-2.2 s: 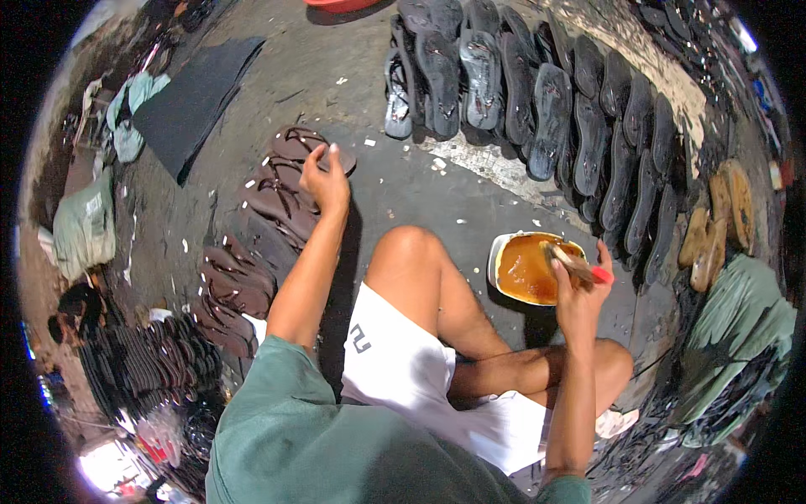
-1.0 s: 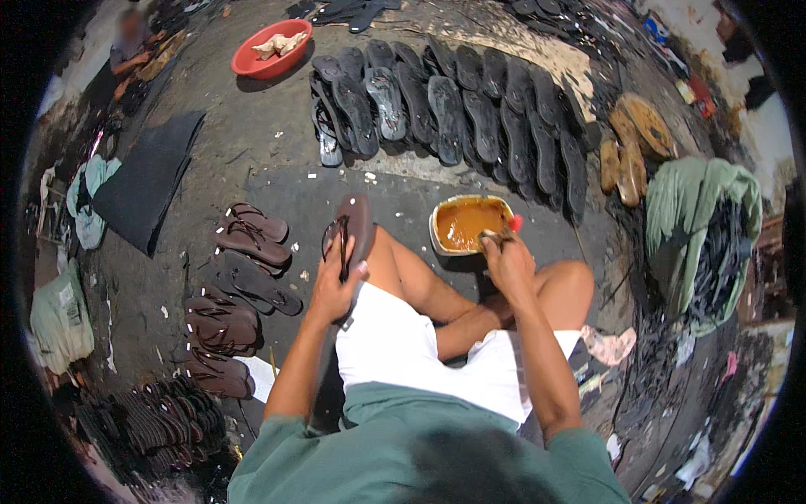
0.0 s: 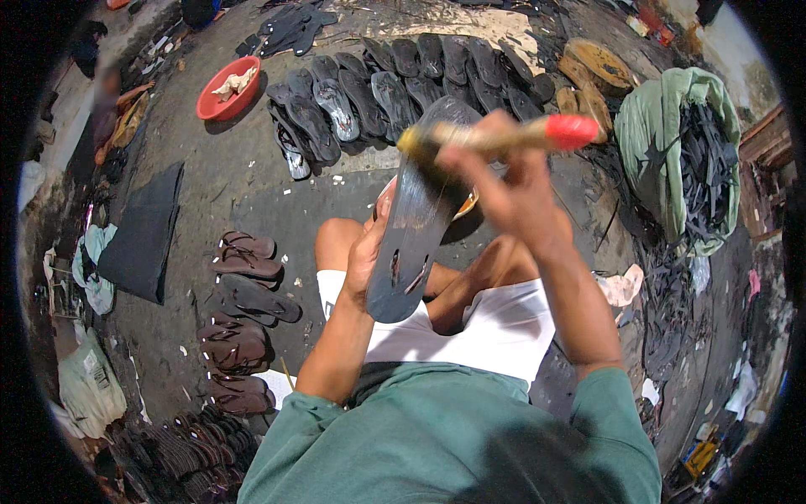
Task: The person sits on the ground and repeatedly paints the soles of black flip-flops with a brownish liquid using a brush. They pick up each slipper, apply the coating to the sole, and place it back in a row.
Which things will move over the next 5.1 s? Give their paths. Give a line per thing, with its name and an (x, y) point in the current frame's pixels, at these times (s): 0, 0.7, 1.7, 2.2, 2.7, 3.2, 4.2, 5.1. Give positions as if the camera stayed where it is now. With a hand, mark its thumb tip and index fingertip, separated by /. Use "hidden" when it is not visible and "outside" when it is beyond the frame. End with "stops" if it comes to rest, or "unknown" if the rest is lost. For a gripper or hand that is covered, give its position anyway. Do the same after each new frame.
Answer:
wooden brush with red-tipped handle: (491, 139) (520, 150) (510, 240) (432, 298) (535, 94) (489, 260) (472, 260) (489, 182)
brown flip-flop with black sole: (419, 212) (420, 199) (404, 175) (411, 175) (428, 219) (400, 205) (387, 186) (279, 246)
left hand: (378, 212)/(407, 185) (356, 205)/(402, 192) (354, 163)/(396, 145) (369, 166)/(416, 150) (376, 222)/(406, 197) (349, 231)/(384, 209) (346, 179)/(385, 165) (279, 268)/(282, 261)
right hand: (446, 165)/(446, 150) (480, 166)/(478, 145) (466, 236)/(471, 207) (426, 298)/(411, 272) (496, 109)/(499, 91) (477, 260)/(464, 238) (443, 275)/(430, 248) (475, 181)/(476, 179)

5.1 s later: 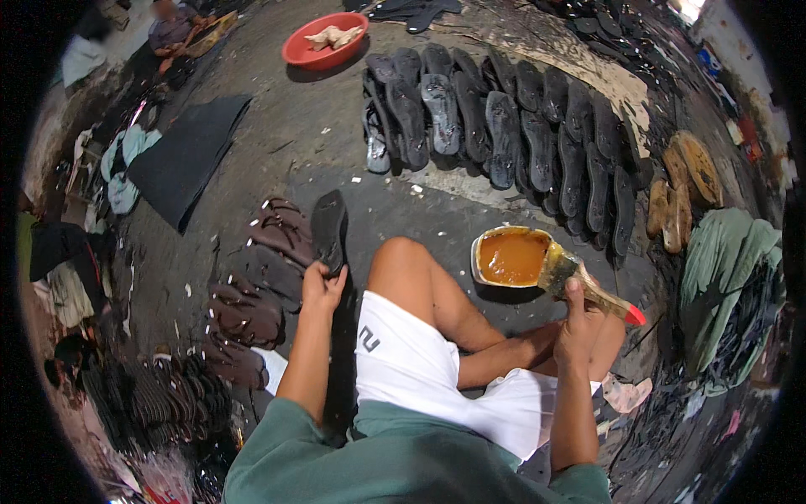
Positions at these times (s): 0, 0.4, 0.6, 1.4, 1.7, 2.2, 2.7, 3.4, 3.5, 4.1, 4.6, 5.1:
wooden brush with red-tipped handle: (583, 285) (567, 266) (573, 270) (573, 255) (536, 251) (555, 272) (541, 274) (617, 278) (626, 282) (672, 309) (621, 335) (512, 420)
brown flip-flop with black sole: (329, 233) (451, 69) (465, 57) (467, 67) stops
brown flip-flop with black sole: (280, 239) (280, 239) (280, 239) (280, 239) (280, 239) (278, 255) (373, 283) (491, 333) (508, 343) (504, 347) (505, 331) (478, 304)
left hand: (322, 260)/(328, 252) (455, 91)/(454, 87) (481, 66)/(478, 64) (323, 225)/(296, 223) (302, 233)/(266, 234) (290, 255)/(267, 256) (379, 319)/(373, 285) (449, 300)/(478, 261) (468, 306)/(495, 268) (441, 303)/(487, 286) (434, 299)/(478, 314) (429, 278)/(470, 273)
right hand: (572, 281)/(570, 272) (555, 260)/(555, 257) (563, 264)/(561, 259) (555, 251)/(560, 243) (525, 260)/(543, 243) (534, 271)/(541, 266) (529, 280)/(536, 281) (611, 273)/(591, 250) (601, 280)/(595, 256) (658, 296)/(648, 270) (590, 325)/(601, 317) (484, 413)/(486, 406)

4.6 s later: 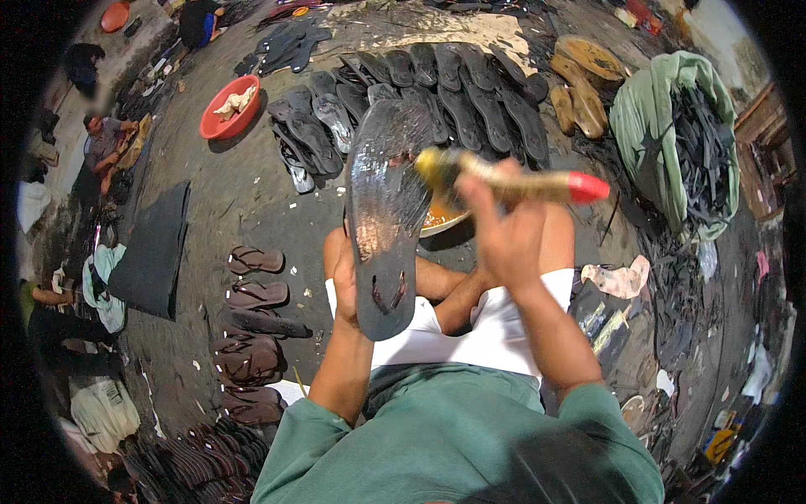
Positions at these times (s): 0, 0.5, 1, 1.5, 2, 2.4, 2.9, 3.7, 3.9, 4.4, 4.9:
wooden brush with red-tipped handle: (504, 180) (450, 299) (493, 207) (428, 367) (445, 246) (519, 80) (452, 280) (477, 193) (473, 184) (479, 173) (466, 166)
brown flip-flop with black sole: (388, 217) (359, 207) (409, 201) (388, 203) (399, 200) (411, 225) (344, 183) (296, 265) (300, 170) (330, 78) (330, 78)
left hand: (343, 231)/(382, 229) (334, 218)/(360, 200) (366, 185)/(406, 166) (345, 187)/(381, 166) (366, 202)/(400, 182) (356, 232)/(387, 214) (312, 184)/(343, 162) (297, 294)/(298, 288) (297, 201)/(302, 196) (327, 113)/(322, 111) (271, 258)/(263, 264)
right hand: (465, 185)/(475, 177) (426, 306)/(410, 288) (454, 229)/(445, 180) (421, 356)/(397, 335) (413, 274)/(406, 249) (479, 93)/(480, 81) (421, 288)/(400, 261) (464, 192)/(463, 195) (459, 184)/(460, 187) (464, 173)/(472, 170) (450, 173)/(460, 169)

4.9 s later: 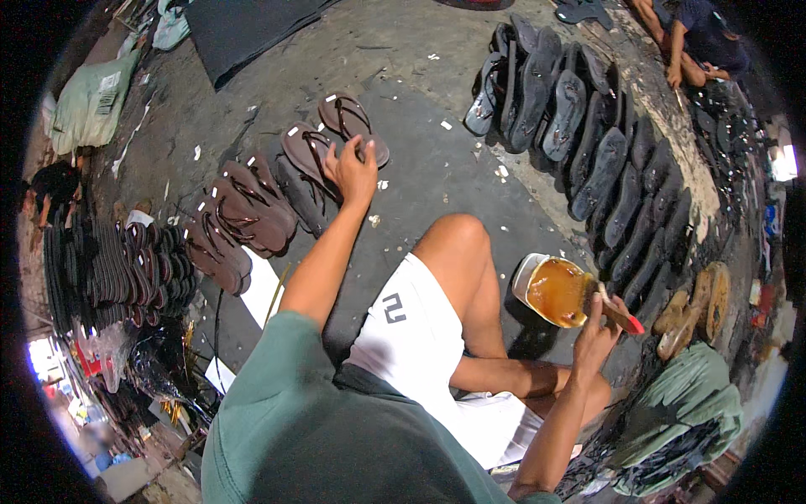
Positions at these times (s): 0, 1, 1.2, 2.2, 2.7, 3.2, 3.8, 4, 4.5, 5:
wooden brush with red-tipped handle: (608, 307) (575, 328) (621, 347) (644, 422) (533, 461) (646, 443) (580, 468) (710, 407) (654, 446) (649, 454)
brown flip-flop with black sole: (315, 161) (436, 253) (456, 276) (591, 421) (609, 428) (622, 470) (636, 465) (612, 473) (620, 435) (642, 477)
left hand: (373, 146)/(359, 140) (452, 254)/(453, 223) (466, 253)/(470, 221) (537, 337)/(568, 358) (587, 319)/(622, 320) (606, 335)/(636, 361) (615, 345)/(644, 354) (596, 368)/(612, 367) (555, 346)/(572, 342) (613, 349)/(640, 374)
right hand: (596, 299)/(600, 298) (565, 321)/(566, 323) (628, 343)/(617, 321) (629, 410)/(641, 402) (505, 447)/(529, 441) (637, 419)/(661, 417) (555, 461)/(577, 454) (696, 403)/(705, 375) (645, 429)/(663, 428) (622, 449)/(639, 444)

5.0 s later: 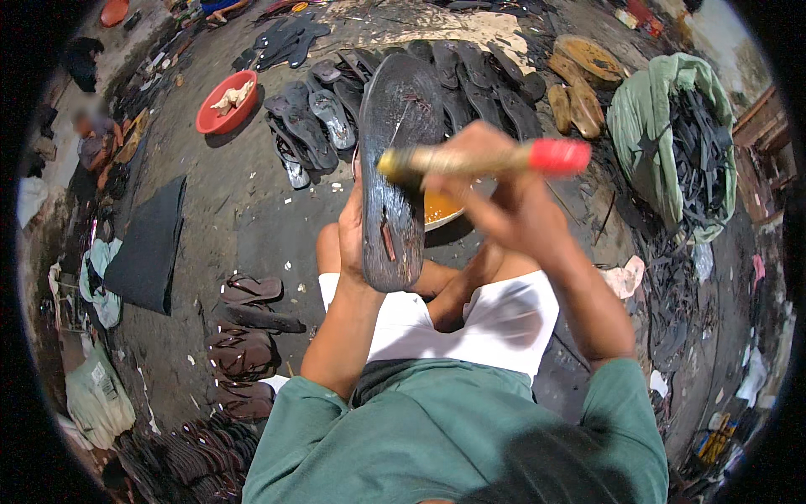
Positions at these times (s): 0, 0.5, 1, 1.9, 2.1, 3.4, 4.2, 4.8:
wooden brush with red-tipped handle: (479, 161) (441, 227) (416, 288) (479, 177) (491, 177) (446, 186) (491, 137) (498, 101)
brown flip-flop with black sole: (398, 171) (400, 160) (322, 176) (289, 118) (292, 92) (303, 85) stops
brown flip-flop with black sole: (252, 289) (252, 289) (252, 289) (252, 289) (252, 289) (330, 250) (348, 218) (373, 206)
left hand: (359, 175)/(396, 157) (359, 154)/(400, 125) (303, 171)/(326, 153) (297, 146)/(298, 145) (306, 98)/(303, 101) (344, 267)/(335, 249) (322, 220)/(350, 204) (350, 192)/(361, 168)
right hand: (439, 190)/(432, 170) (419, 222)/(403, 202) (407, 289)/(387, 271) (464, 175)/(471, 187) (473, 170)/(495, 201) (440, 191)/(453, 176) (483, 127)/(470, 125) (474, 99)/(472, 100)

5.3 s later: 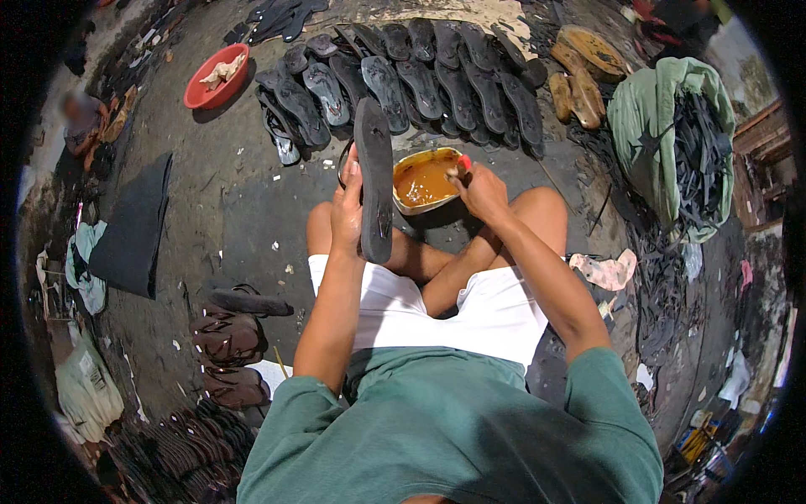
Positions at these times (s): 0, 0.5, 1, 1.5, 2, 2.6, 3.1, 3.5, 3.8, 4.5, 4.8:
wooden brush with red-tipped handle: (458, 170) (496, 129) (485, 146) (473, 184) (472, 288) (449, 230) (457, 271) (543, 56) (504, 170) (498, 241) (596, 181)
brown flip-flop with black sole: (373, 180) (377, 183) (414, 202) (376, 184) (373, 158) (415, 159) (402, 158) (420, 196) (398, 172) (433, 106) (494, 99)
left hand: (354, 163)/(363, 143) (344, 183)/(374, 162) (380, 184)/(406, 161) (327, 180)/(371, 168) (332, 147)/(377, 125) (373, 136)/(411, 113) (371, 140)/(386, 110) (359, 194)/(384, 162) (349, 191)/(378, 176) (403, 92)/(427, 91) (475, 88)/(484, 100)
right hand: (455, 178)/(462, 176) (476, 125)/(458, 130) (440, 179)/(435, 159) (440, 211)/(435, 191) (441, 278)/(425, 260) (427, 226)/(411, 197) (420, 282)/(412, 258) (501, 73)/(492, 50) (474, 187)/(451, 149) (475, 248)/(469, 221) (589, 177)/(584, 168)

